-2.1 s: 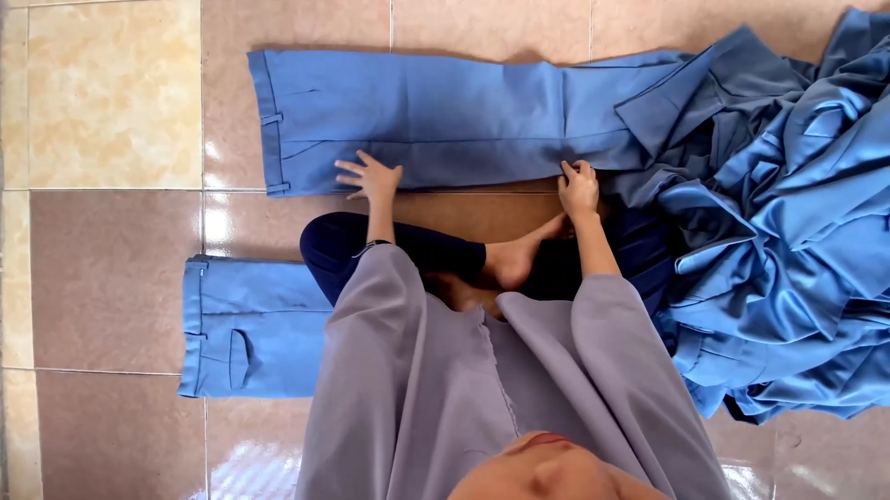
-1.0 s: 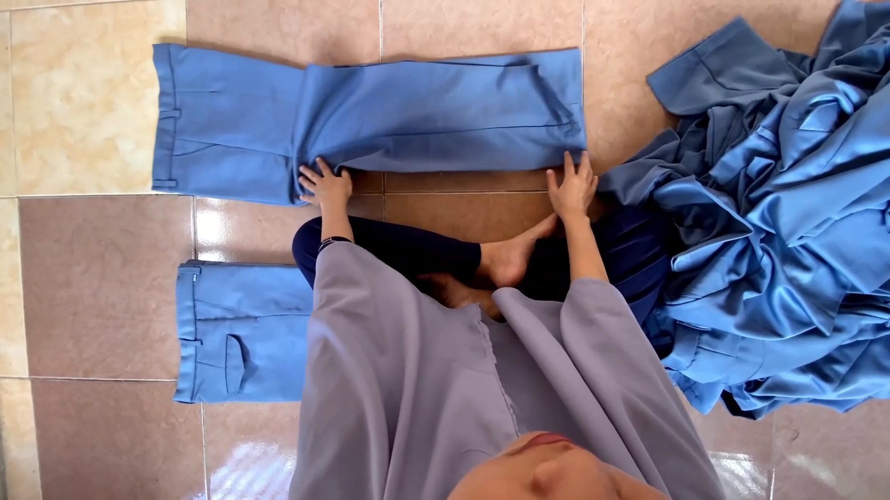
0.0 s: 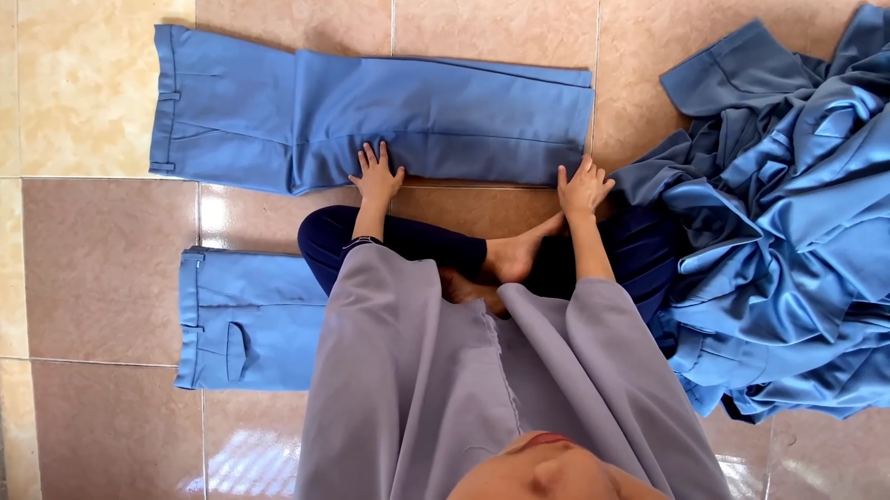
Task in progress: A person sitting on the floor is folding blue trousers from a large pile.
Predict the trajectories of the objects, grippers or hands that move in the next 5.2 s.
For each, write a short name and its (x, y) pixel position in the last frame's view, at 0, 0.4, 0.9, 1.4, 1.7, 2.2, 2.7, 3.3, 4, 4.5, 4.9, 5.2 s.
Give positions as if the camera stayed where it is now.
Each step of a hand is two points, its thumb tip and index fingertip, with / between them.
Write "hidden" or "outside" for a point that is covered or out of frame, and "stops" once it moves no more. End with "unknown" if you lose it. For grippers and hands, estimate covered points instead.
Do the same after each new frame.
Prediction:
blue trousers: (373, 117) (375, 118) (374, 113) (373, 110) (377, 112) (378, 111) (379, 109) (396, 102) (409, 101) (422, 102) (434, 106) (422, 107)
left hand: (402, 167)/(383, 142) (406, 173)/(387, 143) (417, 162)/(390, 141) (399, 162)/(390, 138) (382, 153)/(379, 126) (384, 155)/(377, 132) (397, 163)/(378, 137) (421, 173)/(395, 139) (407, 161)/(381, 135) (413, 166)/(404, 150) (418, 156)/(414, 146) (418, 150)/(416, 146)
right hand: (560, 166)/(584, 156) (567, 167)/(579, 158) (575, 48)/(583, 24) (584, 144)/(597, 129) (586, 142)/(591, 138) (586, 149)/(601, 140) (576, 157)/(601, 155) (659, 100)/(676, 103) (544, 157)/(540, 143) (580, 153)/(568, 144) (599, 153)/(591, 139) (552, 147)/(553, 136)

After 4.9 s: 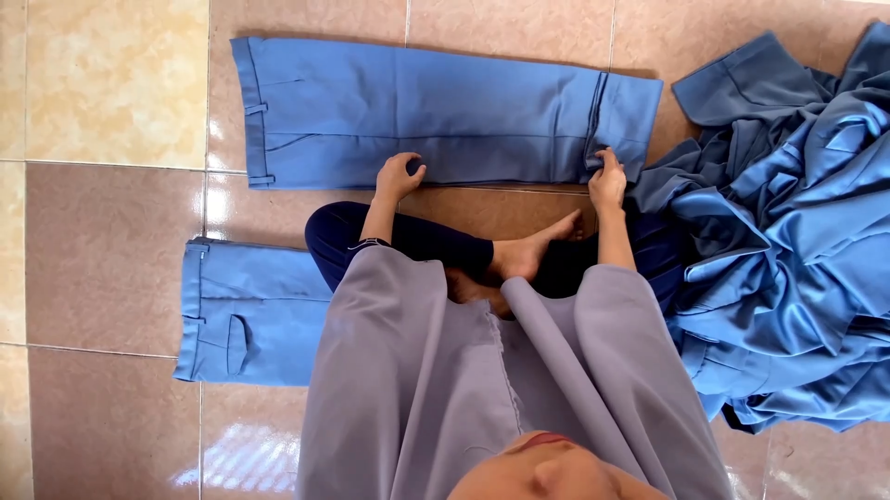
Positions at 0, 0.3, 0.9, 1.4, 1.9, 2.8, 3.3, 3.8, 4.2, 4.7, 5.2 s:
blue trousers: (442, 118) (430, 119) (401, 118) (389, 119) (387, 116) (395, 120) (486, 123) (506, 122) stops
left hand: (424, 168)/(420, 157) (424, 161)/(423, 157) (424, 150)/(428, 154) (429, 150)/(430, 139) (396, 152)/(385, 135) (400, 163)/(400, 140) (409, 157)/(405, 135) (431, 166)/(413, 136) (432, 166)/(414, 136) (441, 173)/(429, 145) (436, 161)/(432, 145)
right hand: (604, 170)/(597, 155) (558, 163)/(559, 152) (465, 156)/(465, 146) (441, 176)/(437, 156) (516, 164)/(526, 151) (547, 164)/(547, 161) (654, 141)/(658, 134) (607, 124)/(601, 109) (537, 168)/(542, 139) (557, 166)/(560, 137) (546, 150)/(552, 142)

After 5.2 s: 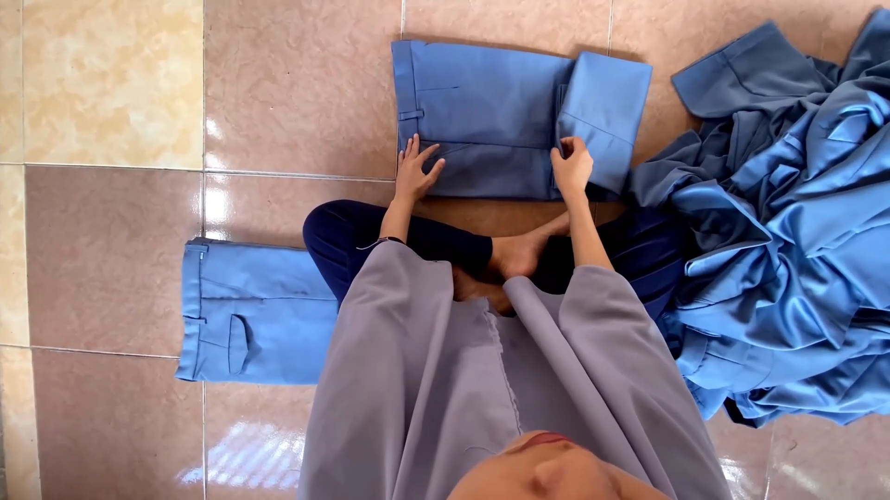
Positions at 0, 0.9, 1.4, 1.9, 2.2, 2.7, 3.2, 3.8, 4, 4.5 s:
blue trousers: (517, 124) (492, 121) (477, 120) (474, 120) (489, 105) (496, 109) stops
left hand: (444, 160)/(440, 143) (444, 139)/(445, 135) (401, 131)/(396, 120) (461, 188)/(457, 191) (451, 163)/(420, 136) (461, 171)/(454, 160) (452, 177)/(430, 148) (448, 167)/(432, 154) (446, 167)/(434, 150) (446, 171)/(433, 163)
right hand: (555, 150)/(562, 141) (452, 168)/(456, 139) (499, 158)/(506, 140) (529, 167)/(529, 146) (514, 183)/(519, 170) (550, 159)/(568, 132) (532, 182)/(564, 166) (526, 169)/(538, 158) (527, 167)/(533, 162) (529, 172)/(536, 170)

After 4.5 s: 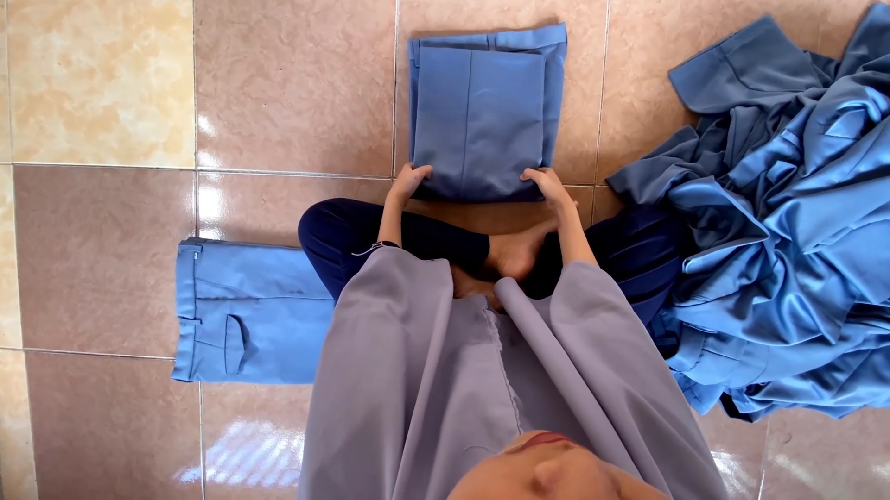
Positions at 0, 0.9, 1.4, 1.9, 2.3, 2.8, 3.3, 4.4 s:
left hand: (434, 173)/(421, 164) (435, 163)/(418, 153) (431, 161)/(415, 153) (428, 159)/(415, 170) (422, 153)/(414, 156) (435, 161)/(416, 155) (431, 166)/(421, 148) (459, 177)/(448, 146)
right hand: (517, 172)/(524, 170) (529, 145)/(542, 149) (532, 157)/(538, 168) (532, 160)/(538, 163) (531, 147)/(541, 144) (522, 148)/(535, 155) (520, 175)/(523, 161) (533, 161)/(558, 151)

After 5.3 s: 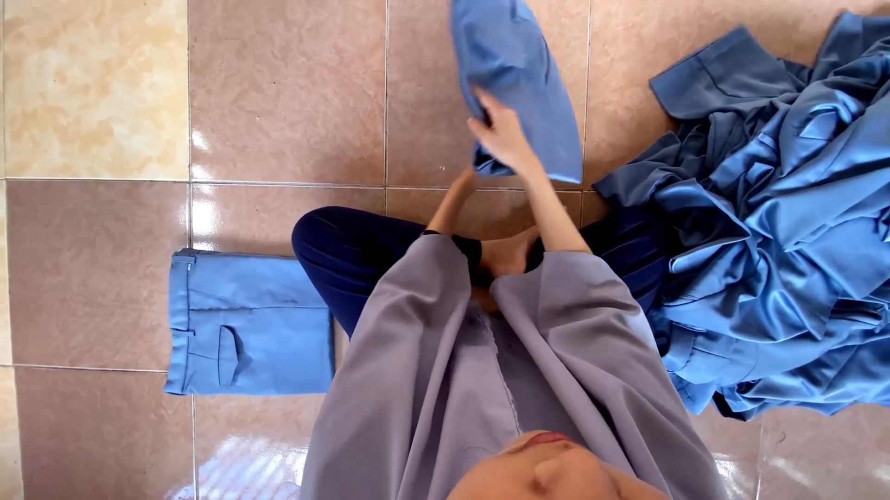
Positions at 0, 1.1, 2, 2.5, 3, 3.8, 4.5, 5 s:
blue trousers: (517, 90) (470, 113) (470, 115) (469, 115) (469, 116) (469, 141) (472, 145) (466, 139)
left hand: (486, 158)/(490, 151) (409, 163)/(397, 156) (400, 158)/(397, 162) (395, 158)/(398, 165) (397, 172)/(398, 179) (431, 180)/(413, 175) (415, 132)/(414, 137) (391, 135)/(402, 137)
right hand: (474, 123)/(475, 87) (508, 173)/(543, 154) (538, 147)/(536, 148) (526, 158)/(532, 149) (529, 164)/(530, 166) (509, 184)/(530, 175) (521, 126)/(533, 137) (531, 125)/(531, 125)

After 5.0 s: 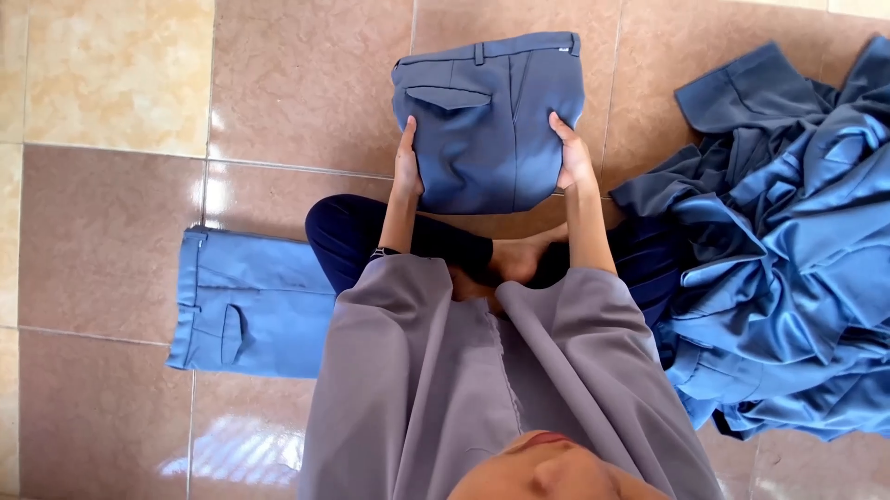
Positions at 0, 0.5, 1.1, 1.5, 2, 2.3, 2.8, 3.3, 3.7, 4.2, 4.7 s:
blue trousers: (487, 125) (413, 131) (270, 220) (202, 308) (252, 326) (245, 331) (228, 337) (246, 315) stops
left hand: (412, 115)/(422, 119) (319, 168)/(339, 158) (183, 312)/(211, 288) (129, 411)/(163, 380) (251, 377)/(250, 390) (252, 387)/(243, 394) (252, 349)/(216, 354) (265, 336)/(233, 339) (266, 323)/(235, 327) (247, 271)/(204, 270) (329, 202)/(287, 186)
right hand: (553, 116)/(553, 118) (483, 111)/(486, 101) (314, 188)/(318, 168) (199, 281)/(213, 253) (293, 286)/(281, 261) (279, 289)/(268, 265) (254, 334)/(233, 317) (270, 322)/(249, 304) (273, 313)/(254, 294) (243, 267)/(217, 239) (346, 195)/(338, 155)

